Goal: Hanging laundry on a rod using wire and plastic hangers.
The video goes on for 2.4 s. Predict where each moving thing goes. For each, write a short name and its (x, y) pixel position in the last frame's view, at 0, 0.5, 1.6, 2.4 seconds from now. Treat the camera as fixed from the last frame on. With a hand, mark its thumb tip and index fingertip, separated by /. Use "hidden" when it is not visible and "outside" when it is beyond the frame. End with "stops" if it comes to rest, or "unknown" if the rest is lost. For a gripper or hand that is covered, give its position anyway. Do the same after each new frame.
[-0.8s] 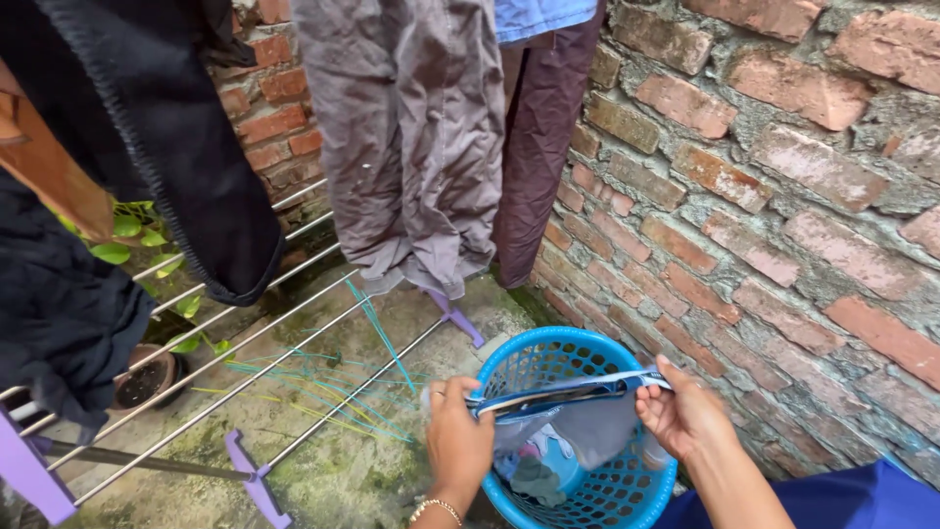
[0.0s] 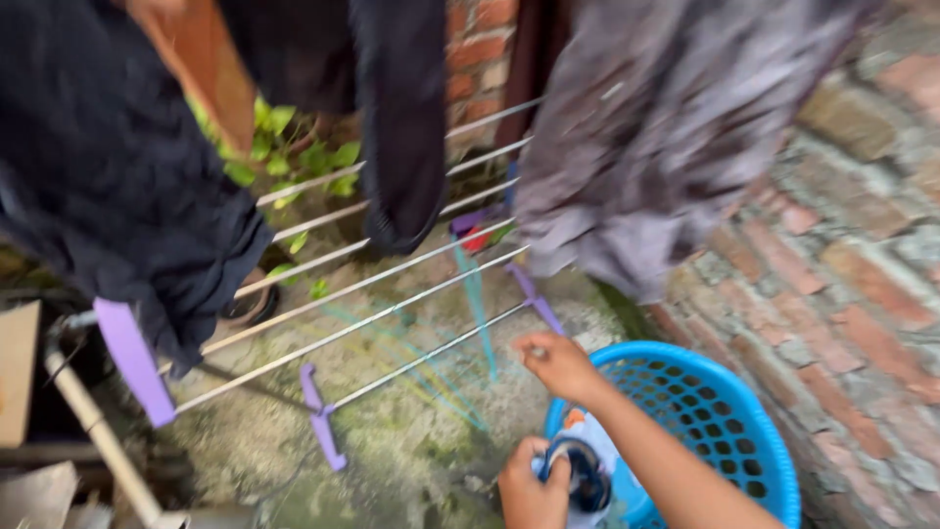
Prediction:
light grey garment with navy trim: (583, 473) (538, 471) (595, 471) outside
turquoise plastic hanger: (474, 297) (487, 301) (785, 452) outside
left hand: (559, 455)/(546, 452) (487, 419)/(481, 424) (582, 407)/(574, 412) outside
right hand: (525, 358)/(521, 349) (494, 345)/(510, 337) (862, 497)/(863, 483) outside

